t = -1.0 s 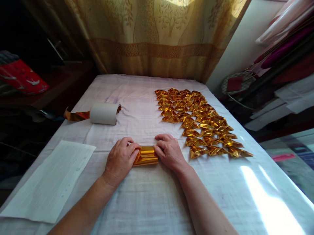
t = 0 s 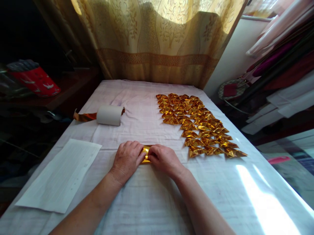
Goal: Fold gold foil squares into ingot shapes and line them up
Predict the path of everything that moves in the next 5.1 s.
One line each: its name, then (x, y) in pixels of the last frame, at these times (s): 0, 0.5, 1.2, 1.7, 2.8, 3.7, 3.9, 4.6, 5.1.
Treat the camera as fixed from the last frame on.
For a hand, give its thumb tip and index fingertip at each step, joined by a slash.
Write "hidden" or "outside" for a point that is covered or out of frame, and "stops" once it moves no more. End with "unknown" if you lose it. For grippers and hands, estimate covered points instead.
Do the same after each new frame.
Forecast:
gold foil sheet with white backing: (146, 155) (145, 154) (145, 152) (148, 154) (147, 153) (156, 154) (151, 158) (148, 159) (148, 158)
left hand: (144, 152)/(142, 152) (141, 158)/(142, 150) (141, 157)/(142, 150) (147, 158)/(143, 151) (132, 160)/(137, 144) (148, 179)/(154, 165) (144, 179)/(149, 170) (141, 169)/(141, 169) (139, 164)/(139, 164)
right hand: (150, 155)/(149, 157) (148, 159)/(150, 159) (142, 170)/(141, 153) (152, 182)/(149, 162) (139, 181)/(139, 161) (163, 177)/(164, 160) (160, 179)/(159, 164) (159, 165)/(158, 165) (160, 159)/(161, 163)

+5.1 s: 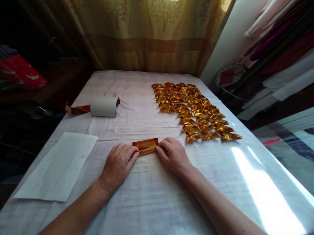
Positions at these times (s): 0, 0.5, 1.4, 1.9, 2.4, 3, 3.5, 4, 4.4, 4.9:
left hand: (137, 153)/(137, 153) (139, 156)/(145, 152) (150, 170)/(150, 154) (151, 172)/(151, 153) (152, 172)/(150, 153) (152, 170)/(150, 152) (135, 172)/(135, 155) (135, 169)/(136, 155) (134, 162)/(136, 155) (135, 151)/(133, 152)
right hand: (158, 147)/(159, 151) (157, 147)/(159, 150) (156, 146)/(159, 149) (157, 147)/(157, 147) (158, 147)/(157, 147) (153, 162)/(150, 148) (153, 162)/(151, 148) (138, 172)/(135, 153) (156, 165)/(154, 150) (158, 148)/(156, 142)

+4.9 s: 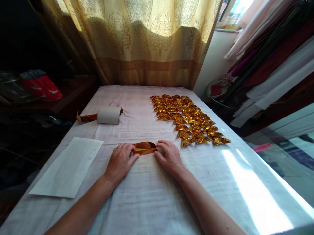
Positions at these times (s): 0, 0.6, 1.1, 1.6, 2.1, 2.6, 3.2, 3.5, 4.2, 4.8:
gold foil sheet with white backing: (144, 148) (146, 145) (147, 148) (147, 143) (147, 145) (148, 153) stops
left hand: (136, 154)/(134, 154) (136, 150)/(134, 143) (135, 150)/(135, 151) (145, 161)/(149, 155) (145, 159)/(145, 151) (137, 156)/(142, 156) (139, 159)/(144, 158) (141, 164)/(141, 163) (140, 161)/(136, 164) (141, 161)/(144, 160)
right hand: (156, 151)/(155, 146) (161, 150)/(158, 150) (161, 150)/(159, 150) (160, 146)/(161, 145) (151, 158)/(146, 154) (156, 152)/(151, 149) (152, 159)/(148, 160) (152, 162)/(148, 163) (156, 155)/(159, 158) (157, 155)/(158, 154)

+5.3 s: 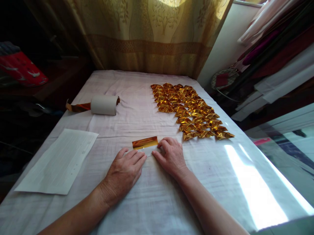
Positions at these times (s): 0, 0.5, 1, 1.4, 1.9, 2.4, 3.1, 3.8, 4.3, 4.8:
gold foil sheet with white backing: (145, 146) (145, 148) (146, 144) (144, 146) (144, 148) (143, 153) (144, 156) (138, 155) (137, 149) (138, 152)
left hand: (142, 162)/(148, 158) (132, 168)/(138, 163) (136, 156)/(135, 143) (135, 154)/(135, 148) (135, 154)/(134, 152) (134, 152)/(131, 148) (132, 151)/(134, 142) (130, 151)/(132, 150) (136, 161)/(136, 161) (130, 152)/(131, 148)
right hand: (154, 150)/(157, 148) (161, 147)/(157, 149) (163, 146)/(158, 146) (160, 148)/(156, 144) (155, 156)/(154, 151) (156, 153)/(154, 148) (158, 147)/(157, 139) (148, 163)/(147, 164) (149, 158)/(145, 158) (147, 150)/(147, 152)

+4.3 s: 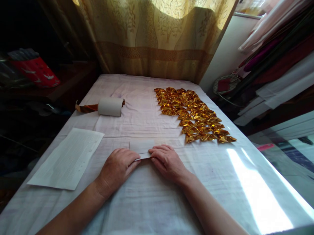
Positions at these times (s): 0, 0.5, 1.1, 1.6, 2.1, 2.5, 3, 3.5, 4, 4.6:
gold foil sheet with white backing: (142, 149) (142, 152) (140, 148) (141, 147) (141, 147) (142, 147) (142, 150) (142, 149) (145, 151) (153, 152)
left hand: (140, 161)/(140, 160) (135, 151)/(136, 148) (146, 168)/(150, 158) (146, 168)/(150, 157) (147, 167)/(149, 157) (148, 168)/(151, 157) (133, 172)/(138, 160) (126, 169)/(131, 160) (138, 166)/(143, 157) (146, 166)/(145, 162)
right hand: (153, 158)/(149, 158) (151, 151)/(150, 152) (151, 149)/(150, 150) (151, 150)/(150, 149) (149, 151)/(151, 149) (154, 152)/(150, 148) (154, 153)/(150, 149) (156, 150)/(150, 144) (144, 169)/(145, 150) (168, 158)/(169, 143)

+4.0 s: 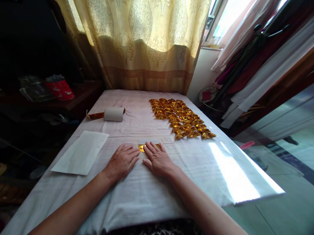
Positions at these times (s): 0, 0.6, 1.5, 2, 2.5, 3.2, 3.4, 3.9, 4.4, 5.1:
gold foil sheet with white backing: (143, 147) (149, 146) (145, 143) (145, 138) stops
left hand: (138, 157)/(141, 152) (144, 157)/(143, 155) (145, 149)/(145, 147) (145, 146)/(144, 146) (144, 143)/(143, 144) (141, 140)/(140, 143) (141, 140)/(140, 143) (141, 142)/(140, 142) (140, 143)/(139, 140) (138, 142)/(138, 141)
right hand: (143, 160)/(143, 147) (161, 152)/(162, 140) (149, 147)/(147, 141) (149, 146)/(146, 139) (146, 145)/(145, 143) (146, 141)/(147, 143) stops

